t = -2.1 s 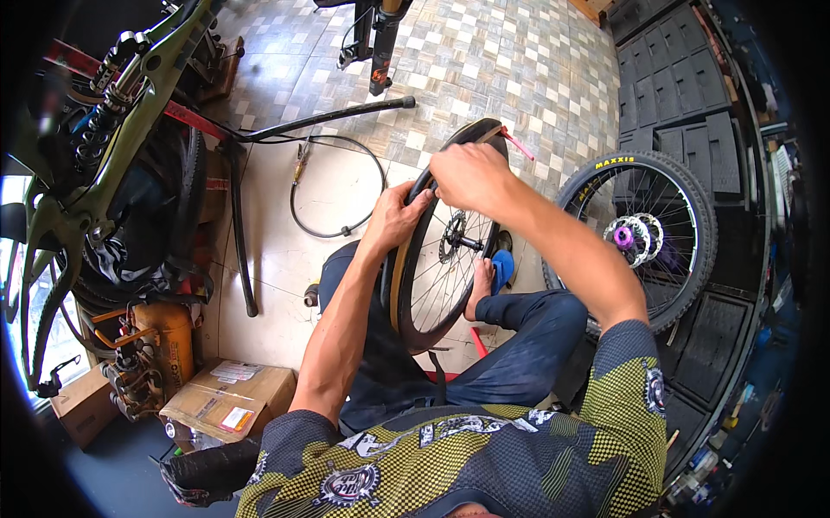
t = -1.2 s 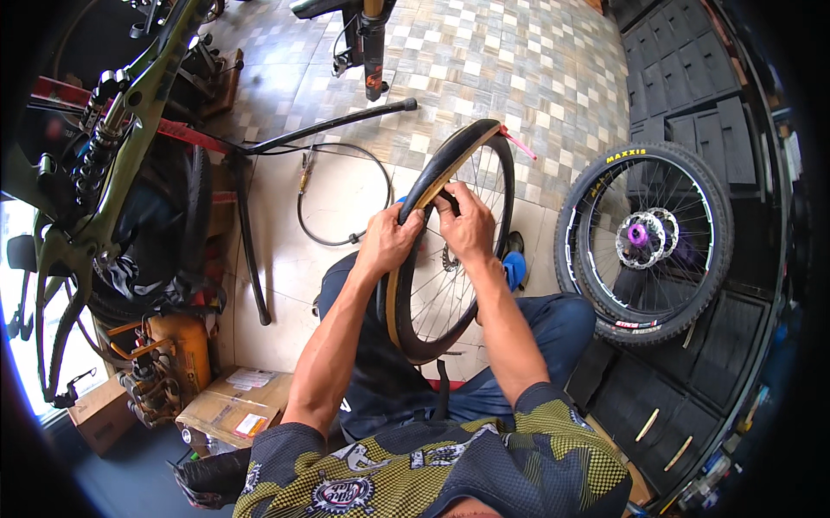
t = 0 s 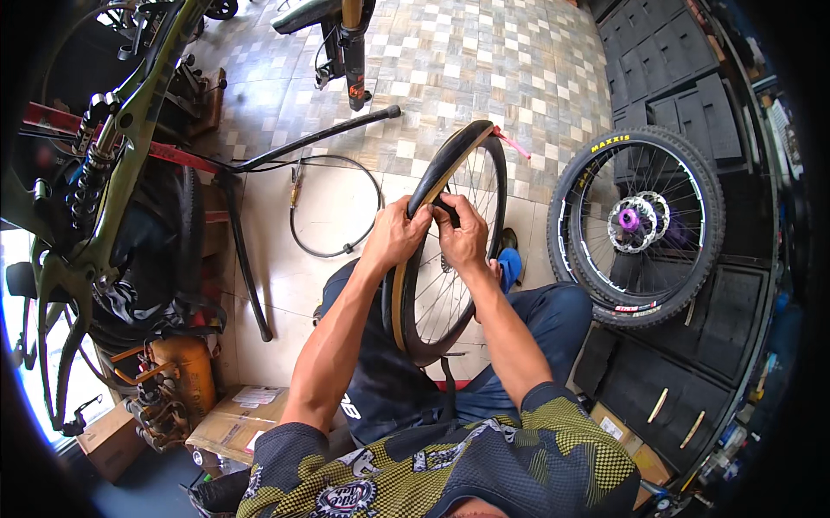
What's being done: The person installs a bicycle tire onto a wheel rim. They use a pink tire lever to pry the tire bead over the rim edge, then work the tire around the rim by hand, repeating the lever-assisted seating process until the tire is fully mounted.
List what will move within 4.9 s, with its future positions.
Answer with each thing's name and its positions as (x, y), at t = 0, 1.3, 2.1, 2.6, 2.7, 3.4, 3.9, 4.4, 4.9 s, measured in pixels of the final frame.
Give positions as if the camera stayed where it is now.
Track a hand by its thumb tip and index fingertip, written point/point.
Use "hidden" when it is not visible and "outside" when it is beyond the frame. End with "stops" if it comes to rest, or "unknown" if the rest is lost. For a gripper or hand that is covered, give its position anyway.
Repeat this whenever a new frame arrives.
bicycle wheel with tan-wall tire: (447, 242) (442, 242) (453, 242) (457, 238) (458, 237) (494, 236) (468, 228) (440, 223) (442, 213)
pink tire lever: (512, 142) (512, 142) (512, 142) (512, 142) (512, 142) (572, 170) (485, 119) (441, 112) (446, 112)
black tire lever: (446, 208) (459, 189) (460, 185) (450, 228) (448, 236) (432, 299) stops
left hand: (429, 206)/(421, 215) (433, 200)/(422, 221) (448, 187)/(449, 204) (411, 191)/(412, 201) (409, 190)/(410, 198) (485, 231)/(482, 242) (392, 269)/(395, 253) (421, 128)/(388, 144) (418, 133)/(389, 150)
right hand: (432, 206)/(443, 196) (463, 196)/(466, 184) (469, 193)/(480, 180) (429, 196)/(437, 184) (424, 190)/(431, 175) (574, 148)/(554, 143) (519, 117)/(509, 124) (469, 104)/(461, 113) (488, 108)/(472, 119)

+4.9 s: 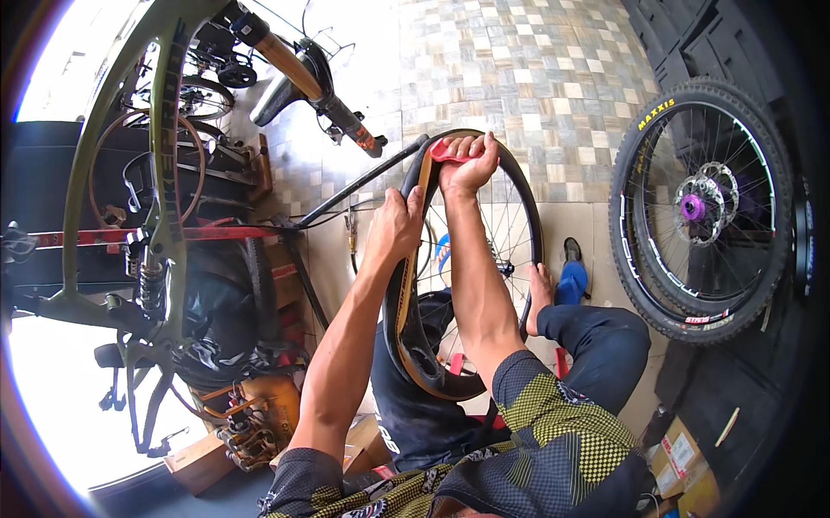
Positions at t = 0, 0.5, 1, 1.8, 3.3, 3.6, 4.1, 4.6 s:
bicycle wheel with tan-wall tire: (463, 263) (454, 274) (449, 275) (450, 279) (478, 325) (469, 316) (464, 310) (432, 292)
pink tire lever: (447, 152) (444, 162) (447, 164) (451, 168) (433, 150) stops
black tire lever: (421, 363) (421, 363) (421, 363) (421, 363) hidden hidden (498, 123) (435, 224)
left hand: (418, 187)/(399, 208) (419, 200)/(405, 219) (421, 200)/(406, 220) (427, 204)/(414, 224) (447, 278)/(431, 274) (444, 265)/(455, 262) (439, 291)/(451, 294) (366, 281)/(387, 286)
right hand: (492, 132)/(478, 151) (487, 146)/(482, 167) (489, 147)/(485, 166) (498, 153)/(493, 173) (461, 265)/(476, 249) (467, 267)/(482, 246) (474, 186)/(489, 150) (430, 241)/(431, 219)

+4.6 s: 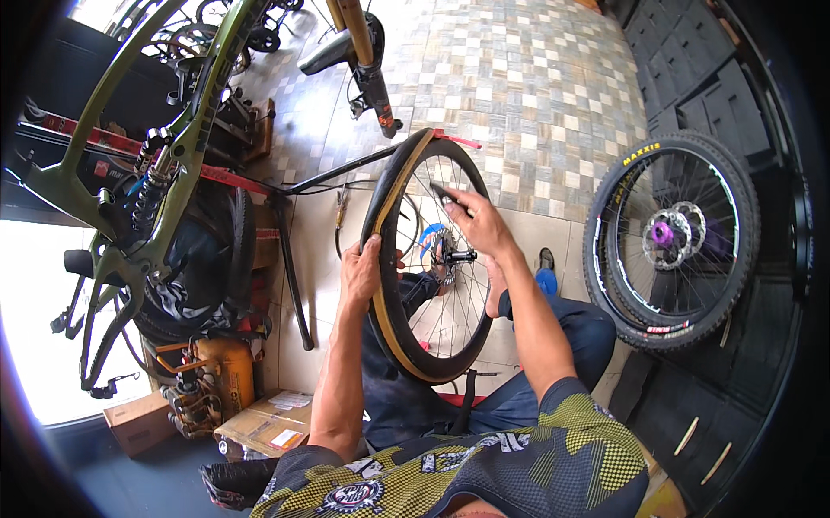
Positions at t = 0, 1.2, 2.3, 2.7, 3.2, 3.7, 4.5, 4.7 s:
bicycle wheel with tan-wall tire: (433, 255) (409, 219) (408, 226) (412, 231) (411, 227) (416, 243) (438, 249) (439, 246)
black tire lever: (445, 197) (408, 217) (406, 210) (419, 210) (403, 229) (416, 227) (438, 224) (445, 230)
left hand: (375, 234)/(390, 245) (359, 245)/(375, 252) (382, 234)/(394, 243) (383, 233)/(396, 243) (375, 230)/(390, 244) (393, 225)/(406, 238) (418, 230)/(423, 236) (425, 232)/(427, 233)
right hand: (444, 206)/(444, 190) (400, 216)/(402, 202) (414, 209)/(414, 198) (406, 215)/(406, 200) (394, 231)/(399, 218) (412, 216)/(419, 202) (434, 229)/(441, 216) (432, 232)/(438, 221)

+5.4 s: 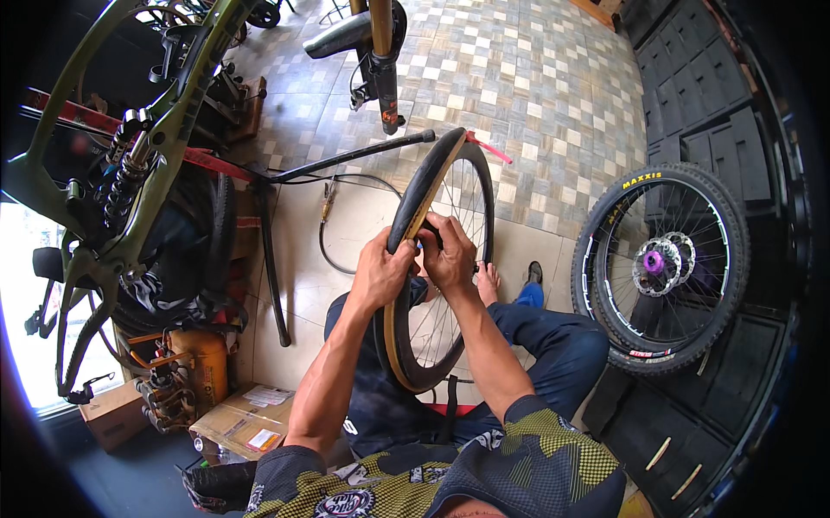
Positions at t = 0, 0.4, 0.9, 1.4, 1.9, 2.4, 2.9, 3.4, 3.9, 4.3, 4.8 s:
bicycle wheel with tan-wall tire: (436, 259) (430, 263) (445, 276) (451, 276) (454, 268) (445, 269) (446, 257) (430, 233) (415, 216) (412, 211) (413, 235)
black tire lever: (433, 234) (426, 231) (459, 226) (471, 235) (464, 237) (455, 246) (454, 236) (427, 236) (408, 231) (404, 221) (420, 220)
left hand: (411, 240)/(413, 245) (409, 244)/(413, 248) (445, 241)/(447, 246) (454, 240)/(454, 251) (446, 240)/(444, 240) (436, 237)/(437, 241) (429, 243)/(430, 245) (399, 242)/(404, 236) (383, 247)/(389, 238) (382, 245)/(386, 237) (399, 236)/(403, 235)
right hand: (420, 227)/(425, 214) (418, 237)/(430, 226) (465, 233)/(486, 223) (467, 240)/(482, 225) (454, 232)/(458, 221) (438, 243)/(448, 232) (439, 233)/(447, 225) (414, 239)/(420, 225) (402, 243)/(409, 224) (396, 238)/(410, 221) (411, 227)/(419, 215)

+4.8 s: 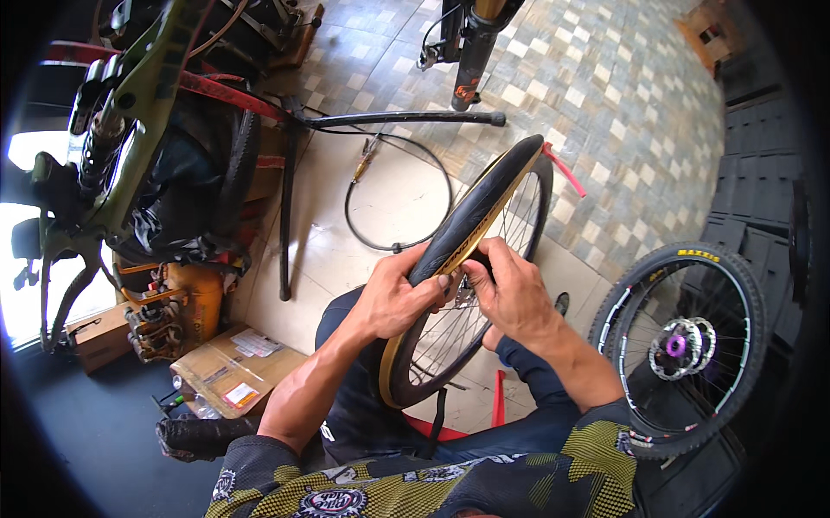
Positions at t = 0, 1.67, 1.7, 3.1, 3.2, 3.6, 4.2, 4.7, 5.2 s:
bicycle wheel with tan-wall tire: (464, 275) (479, 350) (480, 350) (484, 333) (480, 318) (486, 328) (476, 326) (489, 314) (490, 301)
pink tire lever: (564, 170) (564, 170) (564, 170) (564, 170) (564, 170) (564, 170) (564, 170) (591, 203) (628, 119)
black tire lever: (480, 259) (532, 288) (534, 288) (538, 281) (538, 281) (577, 213) (627, 84) (588, 184) (638, 129)
left hand: (448, 275)/(451, 267) (429, 384)/(423, 366) (429, 385)/(424, 366) (441, 293)/(426, 239) (457, 245)/(446, 226) (470, 245)/(470, 257) (460, 277)/(461, 282) (461, 286)/(462, 290) (455, 278)/(459, 278)
right hand: (465, 264)/(479, 247) (539, 302)/(560, 281) (540, 301)/(561, 281) (542, 389)/(564, 370) (545, 376)/(574, 356) (471, 263)/(510, 256) (587, 106)/(630, 116) (557, 175)/(571, 193) (613, 139)/(624, 132)

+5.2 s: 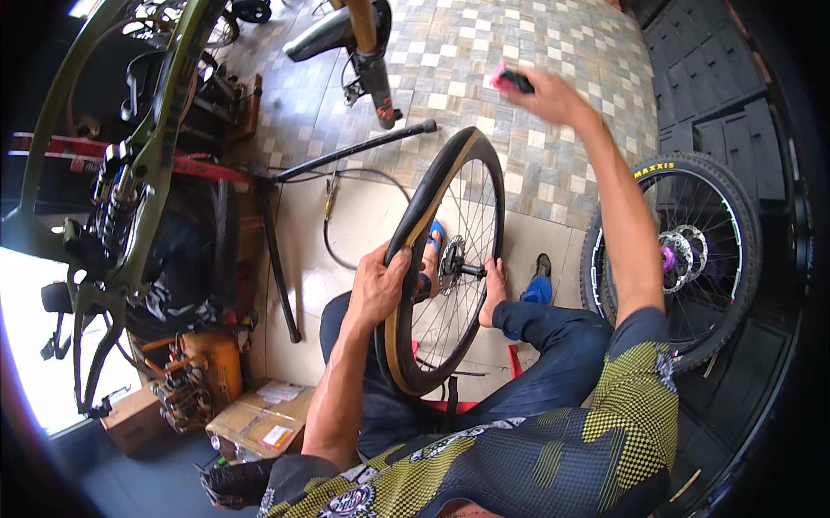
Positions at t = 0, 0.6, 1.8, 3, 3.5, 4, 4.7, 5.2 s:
bicycle wheel with tan-wall tire: (444, 262) (442, 292) (445, 299) (452, 314) (464, 307) (475, 305) (537, 303) (503, 314)
pink tire lever: (501, 78) (423, 295) (448, 235) (466, 313) (489, 257) (499, 247) (541, 302) (455, 318)
black tire lever: (517, 82) (444, 300) (462, 239) (471, 297) (492, 234) (508, 222) (649, 262) (587, 231)
left hand: (406, 249)/(414, 253) (413, 260)/(419, 268) (430, 256)/(436, 276) (464, 252)/(467, 257) (455, 237)/(462, 264) (502, 265)/(482, 240) (503, 302)/(511, 268) (433, 323)/(433, 290)
right hand: (500, 99)/(512, 90) (424, 315)/(437, 280) (455, 250)/(485, 229) (495, 311)/(493, 293) (518, 258)/(516, 232) (496, 264)/(528, 219) (640, 248)/(627, 252) (559, 238)/(577, 199)

